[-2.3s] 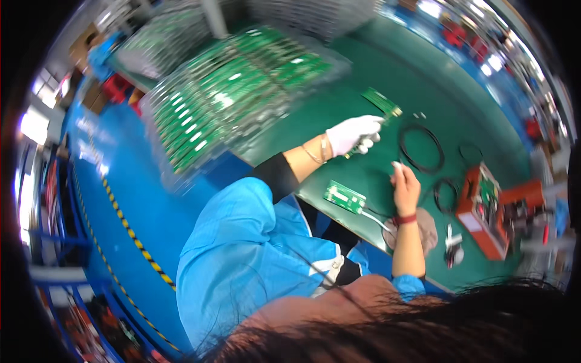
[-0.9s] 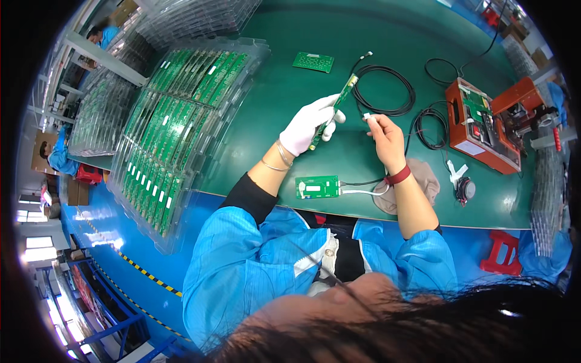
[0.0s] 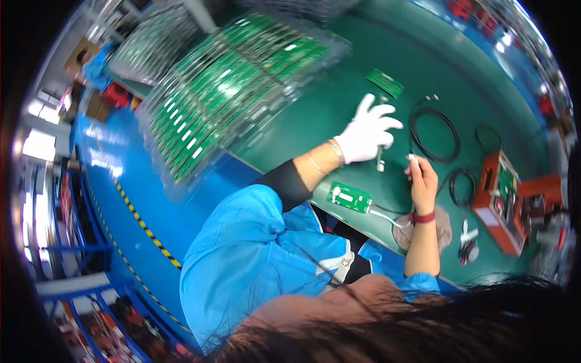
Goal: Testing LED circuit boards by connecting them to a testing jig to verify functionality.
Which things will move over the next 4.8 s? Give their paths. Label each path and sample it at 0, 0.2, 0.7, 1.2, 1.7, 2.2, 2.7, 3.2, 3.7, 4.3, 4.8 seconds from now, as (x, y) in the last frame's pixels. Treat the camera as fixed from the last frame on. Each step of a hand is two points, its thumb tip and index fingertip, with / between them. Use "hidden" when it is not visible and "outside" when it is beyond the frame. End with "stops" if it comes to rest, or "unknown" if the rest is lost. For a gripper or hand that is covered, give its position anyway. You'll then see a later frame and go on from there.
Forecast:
long green LED circuit board: (381, 136) (392, 137) (405, 148) (422, 140) (422, 140) (420, 141) (413, 148) (320, 106) (132, 107) (148, 99) (146, 102)
white ribbon cable: (399, 225) (400, 227) (405, 227) (407, 224) (408, 219) (411, 214) (413, 220) (411, 225) (413, 226) (414, 212) (415, 215)
left hand: (383, 141)/(379, 144) (393, 148)/(387, 148) (398, 159)/(402, 155) (402, 140)/(406, 121) (408, 157)/(411, 152) (399, 137)/(406, 116) (397, 150)/(398, 142) (310, 124)/(316, 104) (160, 107)/(153, 96) (169, 113)/(167, 96) (172, 114)/(171, 95)
right hand: (412, 162)/(406, 158) (405, 163)/(397, 161) (403, 169)/(397, 171) (415, 164)/(409, 164) (412, 167)/(408, 169) (423, 168)/(420, 173) (434, 168)/(431, 168) (429, 159)/(422, 157) (428, 157)/(421, 156) (428, 161)/(422, 158) (429, 162)/(422, 160)

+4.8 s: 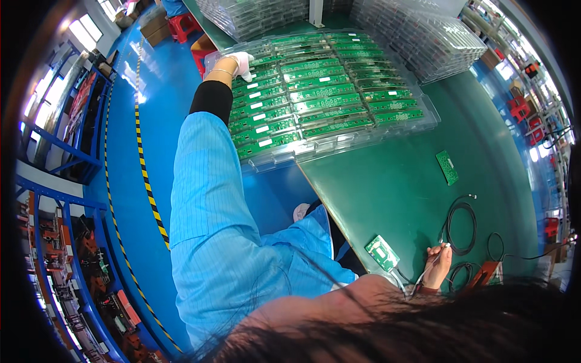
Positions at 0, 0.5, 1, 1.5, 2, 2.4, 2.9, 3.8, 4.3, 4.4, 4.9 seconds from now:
long green LED circuit board: hidden hidden (255, 49) (250, 52) (226, 43) (227, 28) (361, 46) (446, 187) (445, 206) (440, 207) (425, 199)
white ribbon cable: (416, 286) (416, 285) (416, 285) (415, 284) (415, 287) (409, 293) (405, 293) stops
left hand: (245, 82)/(251, 62) (242, 80)/(247, 62) (243, 75)/(247, 61) (239, 69)/(243, 59) (234, 40)/(235, 37) (231, 30)/(233, 29) (359, 45)/(372, 53) (440, 182)/(447, 196) (436, 208)/(441, 207) (431, 209)/(437, 206) (425, 192)/(431, 197)
right hand: (447, 249)/(442, 245) (446, 249)/(441, 245) (447, 249)/(442, 246) (445, 248)/(440, 245) (446, 249)/(441, 246) (444, 247)/(439, 244) (440, 245)/(435, 240) (431, 240)/(425, 235) (437, 242)/(432, 237) stops

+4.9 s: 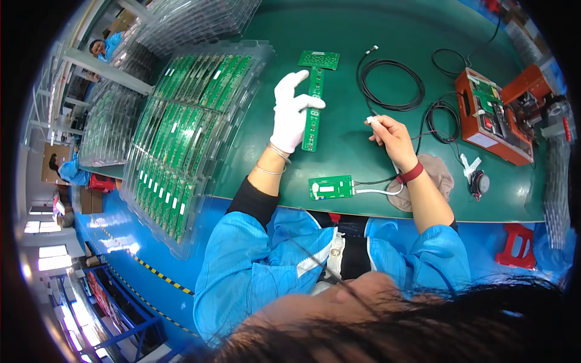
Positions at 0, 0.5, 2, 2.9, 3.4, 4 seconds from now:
long green LED circuit board: (313, 109) (325, 116) (359, 98) (361, 120) (364, 123) (366, 119)
white ribbon cable: (395, 192) (398, 192) (391, 198) (394, 176) (393, 174) (390, 166)
thin red and black power wire: hidden hidden (417, 141) (423, 137) (423, 137) (427, 123)
left hand: (310, 104)/(319, 100) (322, 117)/(334, 114) (357, 114)/(356, 86) (349, 130)/(363, 114) (348, 138)/(362, 120) (347, 137)/(360, 114)
right hand: (373, 123)/(365, 124) (375, 124)/(368, 126) (352, 148)/(354, 152) (392, 112)/(381, 107) (391, 116)/(380, 114) (400, 109)/(393, 102)

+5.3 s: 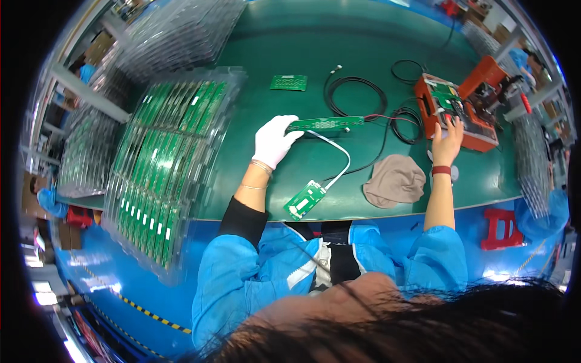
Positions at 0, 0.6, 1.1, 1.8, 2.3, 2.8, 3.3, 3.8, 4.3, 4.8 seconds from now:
thin red and black power wire: (392, 117) (389, 118) (387, 119) (372, 102) (373, 102) (374, 101) (375, 101) (374, 105) (392, 121) (393, 120)
left hand: (299, 134)/(293, 119) (301, 135)/(297, 120) (285, 120)/(293, 120) (290, 125)/(293, 115) (288, 126)/(292, 115) (289, 127)/(292, 115) (288, 126)/(292, 115) (288, 123)/(291, 115) (284, 120)/(291, 121) (294, 125)/(296, 120)
right hand: (436, 124)/(446, 115) (364, 121)/(353, 121) (363, 121)/(352, 121) (360, 127)/(351, 118) (358, 129)/(350, 119) (358, 129)/(350, 119) (358, 129)/(349, 119) (358, 128)/(350, 119) (355, 132)/(351, 118) (353, 135)/(352, 120)

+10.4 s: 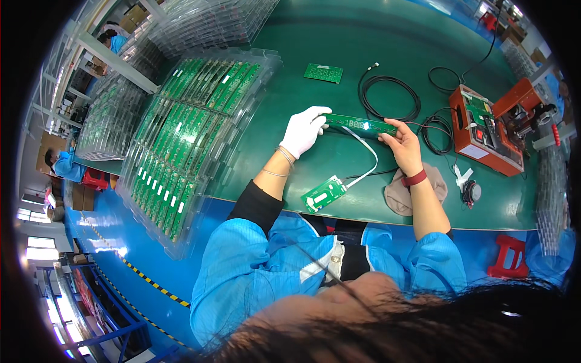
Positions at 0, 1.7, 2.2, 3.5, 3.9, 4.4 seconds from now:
left hand: (321, 120)/(328, 114) (325, 124)/(325, 114) (329, 130)/(330, 115) unknown

